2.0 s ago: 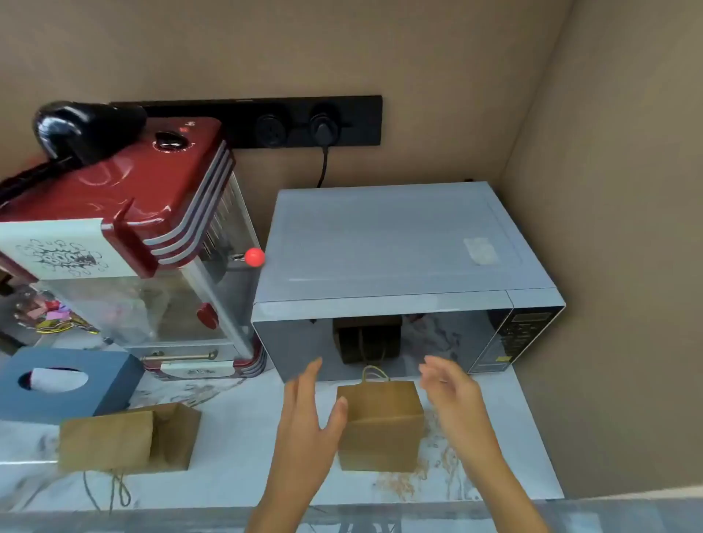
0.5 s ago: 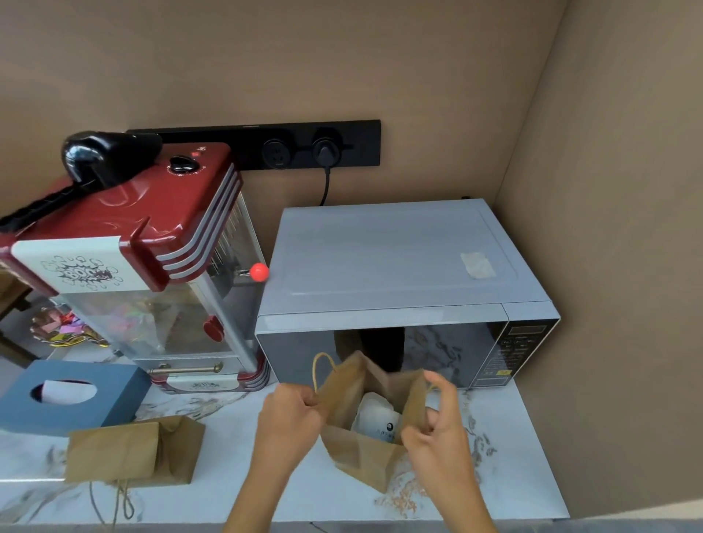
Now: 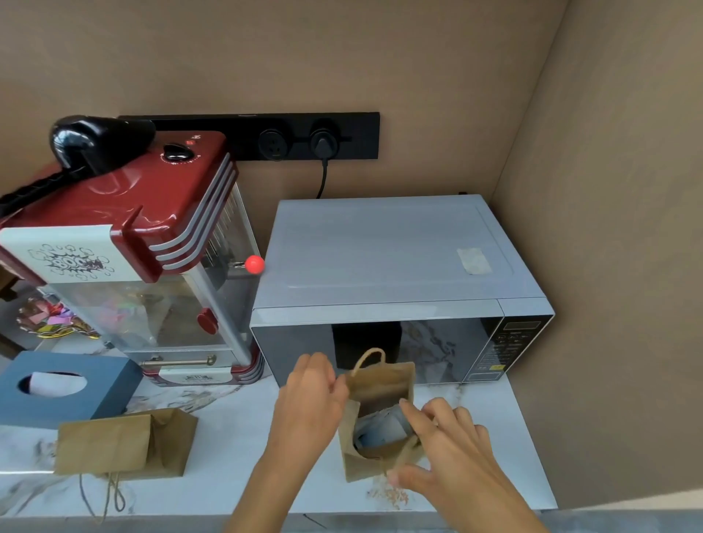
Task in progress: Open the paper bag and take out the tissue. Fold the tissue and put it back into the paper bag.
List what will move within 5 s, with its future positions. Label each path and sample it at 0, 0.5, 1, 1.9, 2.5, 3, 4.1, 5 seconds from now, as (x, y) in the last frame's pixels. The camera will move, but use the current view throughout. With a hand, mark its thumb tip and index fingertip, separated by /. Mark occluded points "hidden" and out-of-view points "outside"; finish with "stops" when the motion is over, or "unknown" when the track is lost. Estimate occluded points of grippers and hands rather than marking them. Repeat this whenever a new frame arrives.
brown paper bag with handles: (379, 423) (376, 446) (374, 441) (393, 442) (394, 439) (383, 417) (371, 456) (371, 456)
white tissue: (373, 418) (373, 418) (373, 418) (371, 425) hidden hidden (408, 371) (383, 377)
left hand: (341, 373)/(331, 388) (327, 433)/(341, 402) (318, 458)/(337, 388) (340, 461)/(351, 386) (340, 457)/(360, 386) (337, 437)/(351, 372) (386, 341)/(364, 284) (367, 350)/(368, 329)
right hand: (385, 465)/(397, 394) (397, 424)/(422, 446) (446, 468)/(418, 474) (384, 457)/(386, 461) (365, 470)/(363, 452) (362, 444)/(361, 441) (426, 297)/(433, 267) (413, 339)/(400, 339)

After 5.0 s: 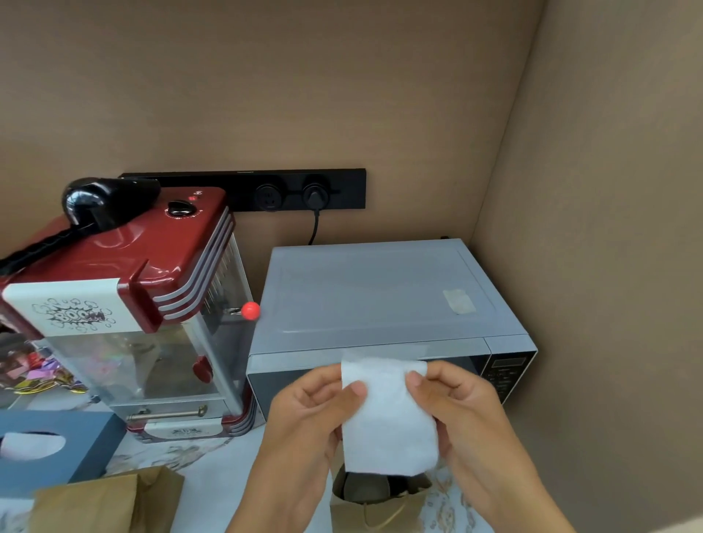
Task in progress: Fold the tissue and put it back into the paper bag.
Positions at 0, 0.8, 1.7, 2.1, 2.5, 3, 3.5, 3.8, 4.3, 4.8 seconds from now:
brown paper bag with handles: (377, 500) (377, 500) (374, 475) (374, 472) (366, 463) (364, 466) (365, 468) (363, 470) (372, 478) (368, 478)
white tissue: (387, 416) (391, 430) (374, 439) (339, 450) hidden hidden hidden hidden hidden hidden
paper cup: (366, 487) (366, 487) (366, 487) (366, 487) hidden hidden hidden hidden hidden (354, 505)
left hand: (366, 392)/(365, 371) (377, 396)/(360, 364) (360, 441)/(355, 426) (322, 468)/(336, 428) (324, 483)/(329, 420) (323, 481)/(329, 417) (319, 476)/(324, 420) (318, 473)/(323, 421) (321, 479)/(324, 427) (323, 461)/(339, 421)
right hand: (408, 380)/(396, 380) (403, 384)/(421, 360) (391, 433)/(413, 445) (356, 456)/(350, 458) (337, 476)/(339, 470) (360, 486)/(362, 465) (338, 504)/(334, 493) (334, 502)/(328, 488) unknown

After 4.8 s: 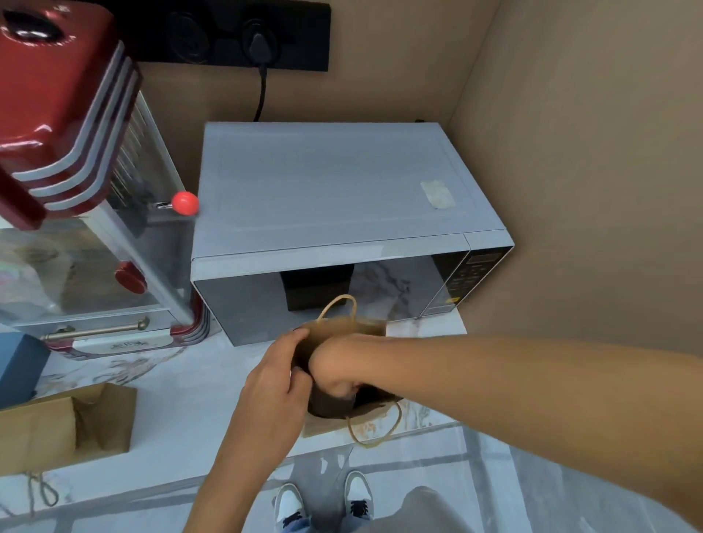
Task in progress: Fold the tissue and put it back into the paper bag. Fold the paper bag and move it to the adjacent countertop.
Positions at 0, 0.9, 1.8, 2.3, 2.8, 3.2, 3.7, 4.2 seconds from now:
brown paper bag with handles: (344, 376) (340, 371) (349, 372) (346, 395) (346, 397) (342, 407) (447, 440) (636, 463)
paper cup: (331, 401) (322, 387) (334, 383) hidden hidden hidden hidden hidden
left hand: (296, 366)/(311, 325) (304, 359)/(316, 323) (325, 415)/(312, 373) (295, 368)/(299, 377) (326, 406)/(326, 375) (319, 398)/(317, 407) (426, 437)/(419, 446) (613, 458)/(620, 471)
right hand: (337, 376)/(352, 381) (345, 398)/(342, 382) (386, 403)/(382, 376) (390, 353)/(390, 363) (368, 402)/(366, 361) (377, 388)/(372, 379) (485, 426)/(483, 424) (653, 440)/(661, 435)

